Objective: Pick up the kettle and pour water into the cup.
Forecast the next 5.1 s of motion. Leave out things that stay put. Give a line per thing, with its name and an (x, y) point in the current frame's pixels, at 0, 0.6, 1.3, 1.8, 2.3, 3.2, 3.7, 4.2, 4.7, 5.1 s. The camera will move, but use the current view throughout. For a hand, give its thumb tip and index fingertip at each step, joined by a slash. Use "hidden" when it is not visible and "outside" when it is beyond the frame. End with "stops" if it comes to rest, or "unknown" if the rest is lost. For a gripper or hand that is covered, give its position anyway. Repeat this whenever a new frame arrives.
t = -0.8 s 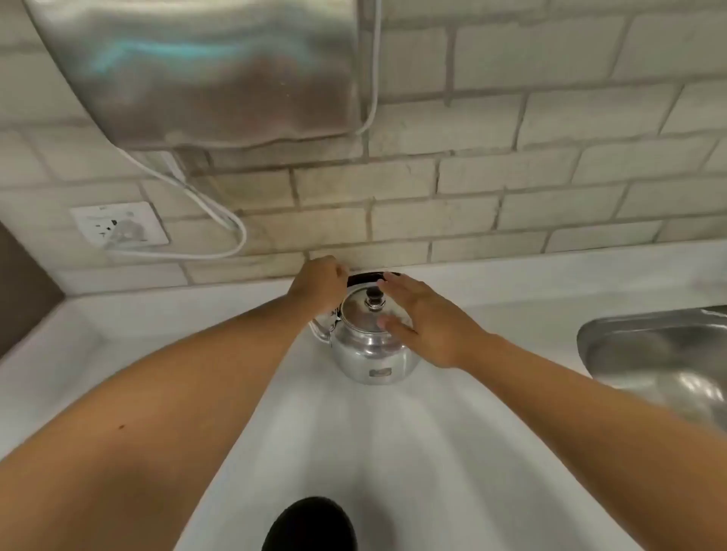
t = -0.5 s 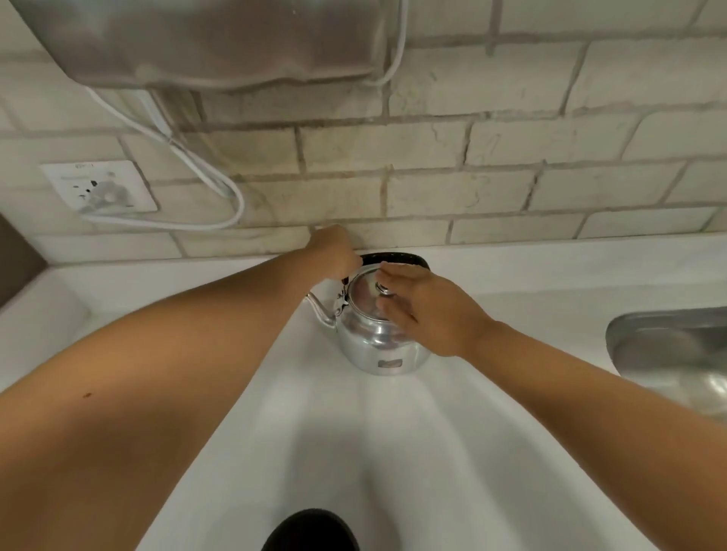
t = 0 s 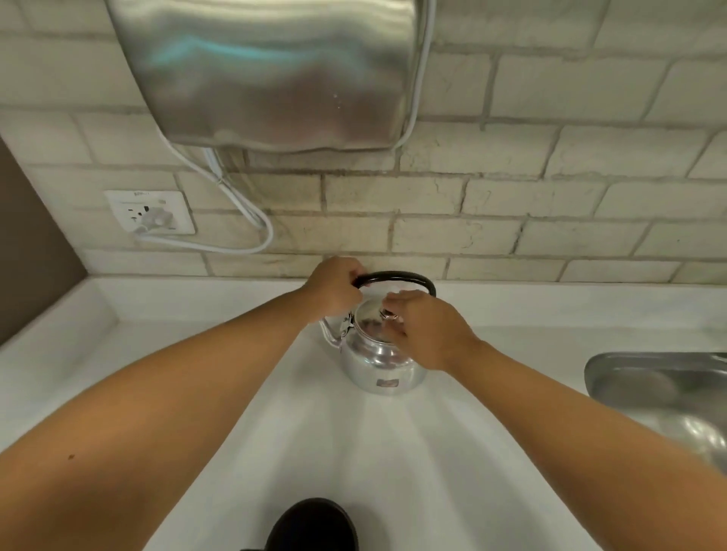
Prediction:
silver kettle with black handle: (382, 350) (396, 357) outside outside outside outside outside outside outside (467, 506)
left hand: (352, 297)/(365, 287) (331, 319)/(334, 307) (233, 531)/outside (255, 521)/outside (258, 521)/outside (257, 519)/outside (256, 521)/outside (255, 522)/outside (254, 526)/outside (258, 500)/outside
right hand: (385, 316)/(386, 310) (380, 269)/(400, 296) (444, 372)/(502, 426) (406, 409)/(456, 457) (373, 420)/(427, 464) (346, 415)/(405, 458) (342, 416)/(398, 454) (348, 414)/(406, 458) (396, 406)/(451, 446) (429, 333)/(484, 367)

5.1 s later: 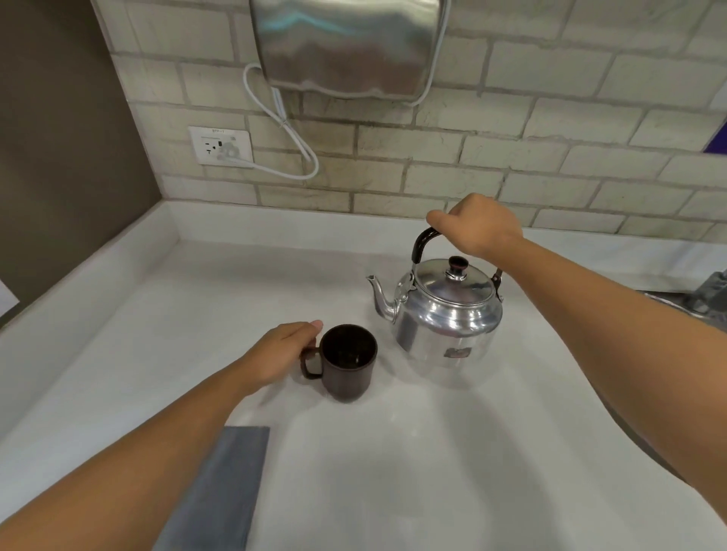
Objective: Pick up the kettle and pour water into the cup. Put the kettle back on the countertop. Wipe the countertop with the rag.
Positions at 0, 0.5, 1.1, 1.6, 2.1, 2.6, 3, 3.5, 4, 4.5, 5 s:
silver kettle with black handle: (449, 318) (417, 274) (410, 264) (402, 265) (398, 269) (402, 261) stops
gray-blue folded rag: (218, 491) (218, 491) (218, 491) (218, 491) (218, 491) (218, 491) (218, 491) (193, 497) (251, 371) (375, 464) (414, 381)
left hand: (318, 321)/(310, 353) (422, 218)/(419, 202) (406, 212)/(405, 209) (411, 198)/(410, 200) (400, 213)/(398, 215) (400, 209)/(389, 207) (309, 314)/(303, 293) (260, 471)/(258, 424) (298, 370)/(300, 342) (431, 472)/(431, 426) (444, 383)/(443, 354)
right hand: (433, 216)/(465, 231) (424, 189)/(427, 215) (417, 195)/(421, 209) (409, 239)/(409, 240) (403, 244)/(407, 234) (403, 255)/(409, 231) (415, 342)/(419, 305) (371, 478)/(393, 428) (371, 478)/(393, 426) (435, 483)/(449, 440) (441, 486)/(456, 441)

